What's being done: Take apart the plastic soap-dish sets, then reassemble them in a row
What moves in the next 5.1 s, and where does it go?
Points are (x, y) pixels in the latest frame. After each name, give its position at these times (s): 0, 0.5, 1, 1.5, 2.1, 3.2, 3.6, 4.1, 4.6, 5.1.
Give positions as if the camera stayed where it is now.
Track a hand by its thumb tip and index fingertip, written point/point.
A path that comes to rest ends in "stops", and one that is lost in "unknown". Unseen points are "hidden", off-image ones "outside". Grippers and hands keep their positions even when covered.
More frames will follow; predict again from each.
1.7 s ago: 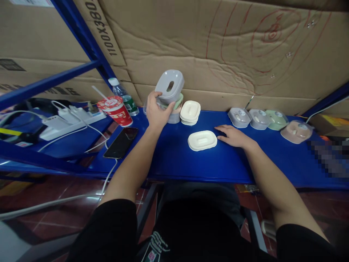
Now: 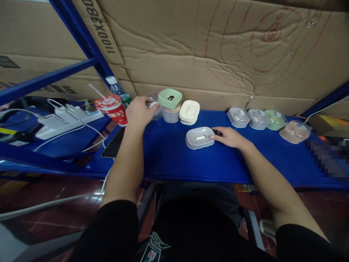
gray slotted soap-dish tray: (200, 137) (200, 138) (200, 137) (201, 139) (201, 139) (204, 134) (218, 123) (222, 117) stops
clear soap-dish lid: (154, 105) (153, 106) (147, 76) (205, 120) (201, 134) (206, 130) (219, 120) (222, 114) stops
cream soap-dish base: (189, 110) (189, 110) (189, 110) (189, 110) (189, 110) (189, 110) (189, 110) (190, 110) (201, 109) (200, 140)
left hand: (159, 107)/(154, 106) (155, 111)/(154, 110) (150, 94)/(142, 94) (198, 122)/(197, 115) (197, 131)/(191, 136) (199, 132)/(189, 140) (199, 137)/(193, 135) (193, 127)/(189, 114) (192, 125)/(190, 119) (194, 137)/(189, 139)
right hand: (210, 137)/(209, 130) (210, 137)/(210, 130) (211, 136)/(210, 128) (218, 124)/(214, 122) (211, 129)/(218, 137) (205, 143)/(200, 130) (219, 132)/(212, 121) (220, 127)/(222, 116) (216, 127)/(216, 113) (214, 131)/(209, 128)

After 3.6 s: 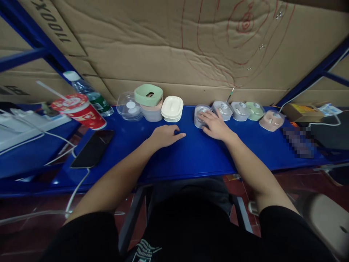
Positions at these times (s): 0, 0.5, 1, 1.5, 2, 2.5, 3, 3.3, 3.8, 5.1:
gray slotted soap-dish tray: (202, 118) (206, 112) stops
cream soap-dish base: (172, 106) (172, 107) (181, 104) (182, 138) (178, 141) (178, 141) (178, 141) (178, 141) hidden hidden
green slotted soap-dish tray: (148, 94) (148, 94) (148, 94) (148, 94) (149, 94) (178, 100) (187, 133) (184, 133) (182, 132) (185, 130)
left hand: (185, 134)/(179, 133) (177, 124)/(172, 110) (176, 122)/(174, 116) (179, 134)/(174, 137) (156, 107)/(143, 93) (171, 119)/(165, 108) (173, 142)/(176, 133) (170, 143)/(174, 134) (173, 145)/(179, 130) (177, 141)/(183, 120)
right hand: (205, 127)/(197, 116) (206, 122)/(206, 110) (201, 122)/(200, 107) (199, 126)/(194, 124) (199, 127)/(195, 124) (198, 127)/(201, 105) (193, 146)/(188, 120) (188, 147)/(185, 123) (188, 146)/(184, 125) (189, 143)/(185, 124)

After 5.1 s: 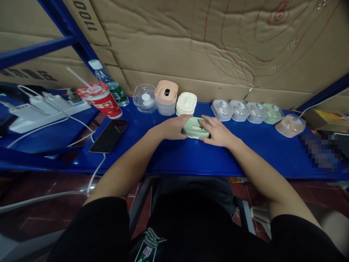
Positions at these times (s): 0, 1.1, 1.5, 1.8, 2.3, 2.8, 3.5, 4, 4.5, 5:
green slotted soap-dish tray: (196, 127) (196, 127) (197, 127) (197, 127) (197, 127) (197, 127) (197, 130) (198, 129) (198, 126) (204, 121)
clear soap-dish lid: (145, 96) (145, 95) (145, 97) (148, 99) (148, 99) (140, 74) (201, 118) (198, 125) (199, 122) (204, 117)
left hand: (188, 137)/(195, 117) (153, 102)/(150, 103) (154, 104)/(150, 105) (151, 101)/(146, 99) (151, 101)/(148, 101) (136, 78)/(133, 82) (192, 112)/(189, 111) (192, 120)/(187, 125) (193, 121)/(184, 124) (197, 129)/(192, 128)
right hand: (199, 140)/(197, 121) (202, 138)/(199, 119) (203, 138)/(200, 121) (202, 138)/(200, 121) (203, 138)/(200, 121) (203, 135)/(201, 116) (203, 133)/(211, 105) (203, 136)/(209, 121) (207, 131)/(210, 115) (204, 131)/(204, 118)

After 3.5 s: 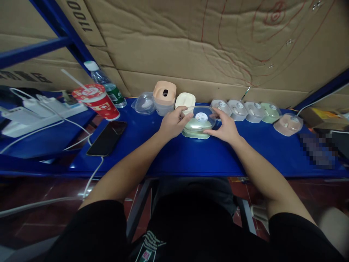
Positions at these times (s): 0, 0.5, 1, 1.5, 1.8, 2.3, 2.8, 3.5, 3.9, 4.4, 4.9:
green slotted soap-dish tray: (196, 131) (197, 130) (197, 127) (203, 122) (206, 114) (204, 109) stops
clear soap-dish lid: (200, 119) (198, 125) (198, 123) (204, 117) (205, 111) (204, 105) stops
cream soap-dish base: (185, 101) (185, 101) (185, 101) (185, 101) (185, 101) (185, 104) (201, 126) (197, 138) stops
pink slotted soap-dish tray: (165, 92) (165, 92) (165, 92) (165, 92) (165, 92) (165, 92) (165, 92) (165, 91) (169, 89) (203, 114) (200, 128)
left hand: (191, 112)/(188, 111) (191, 120)/(186, 125) (192, 122)/(183, 125) (196, 130)/(191, 128) (191, 124)/(187, 113) (186, 120)/(182, 111) (193, 133)/(189, 125) (171, 108)/(165, 102) (170, 106)/(163, 100) (191, 115)/(182, 117) (189, 118)/(188, 119)
right hand: (203, 133)/(210, 106) (202, 137)/(208, 121) (206, 131)/(209, 115) (203, 131)/(203, 118) (207, 125)/(204, 116) (204, 132)/(204, 116) (221, 114)/(218, 111) (212, 121)/(210, 116) (212, 122)/(210, 116) (213, 120)/(215, 108) (209, 124)/(219, 133)

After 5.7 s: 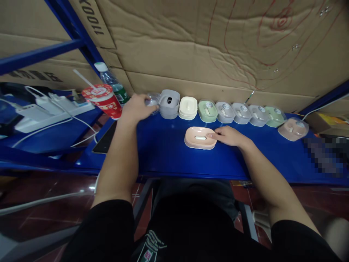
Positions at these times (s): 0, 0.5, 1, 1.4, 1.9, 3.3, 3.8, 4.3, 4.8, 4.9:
pink slotted soap-dish tray: (201, 137) (201, 137) (201, 138) (201, 138) (201, 139) (269, 135) stops
clear soap-dish lid: (152, 100) (149, 95) (195, 100) (202, 126) (201, 134) (270, 132) stops
cream soap-dish base: (188, 106) (188, 106) (188, 106) (188, 106) (188, 106) (188, 106) (189, 109) (200, 117) (202, 142) (202, 141)
left hand: (157, 107)/(150, 102) (151, 97)/(142, 98) (183, 101)/(179, 95) (194, 118)/(193, 123) (193, 128)/(186, 138) (189, 121)/(189, 111) (185, 121)/(186, 116) (195, 129)/(194, 124) (201, 142)/(188, 141) (200, 140)/(189, 140)
right hand: (207, 135)/(220, 140) (207, 135)/(220, 140) (216, 123)/(216, 118) (215, 123)/(220, 135) (209, 132)/(219, 142) (208, 125)/(216, 132) (244, 105)/(244, 116) (258, 103)/(256, 114) (212, 127)/(213, 129) (209, 131)/(209, 131)

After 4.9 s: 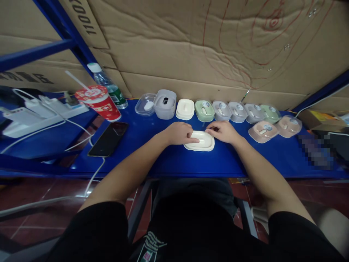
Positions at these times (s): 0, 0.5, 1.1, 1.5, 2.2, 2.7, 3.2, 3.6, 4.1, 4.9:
gray slotted soap-dish tray: (165, 101) (166, 101) (167, 100) (183, 96) (202, 132) (200, 139) (200, 133) (200, 128) stops
left hand: (198, 140)/(187, 140) (170, 115)/(169, 110) (169, 111)/(164, 104) (175, 108)/(170, 99) (192, 124)/(191, 128) (193, 134)/(190, 128) (191, 126)/(190, 130) (196, 128)/(190, 121) (192, 123)/(186, 117) (153, 109)/(152, 106)
right hand: (207, 130)/(207, 130) (210, 128)/(210, 127) (211, 128)/(210, 126) (211, 125)/(211, 113) (209, 128)/(220, 143) (207, 137)/(219, 148) (209, 128)/(215, 138) (211, 125)/(215, 135) (209, 125)/(215, 135) (209, 127)/(214, 131)

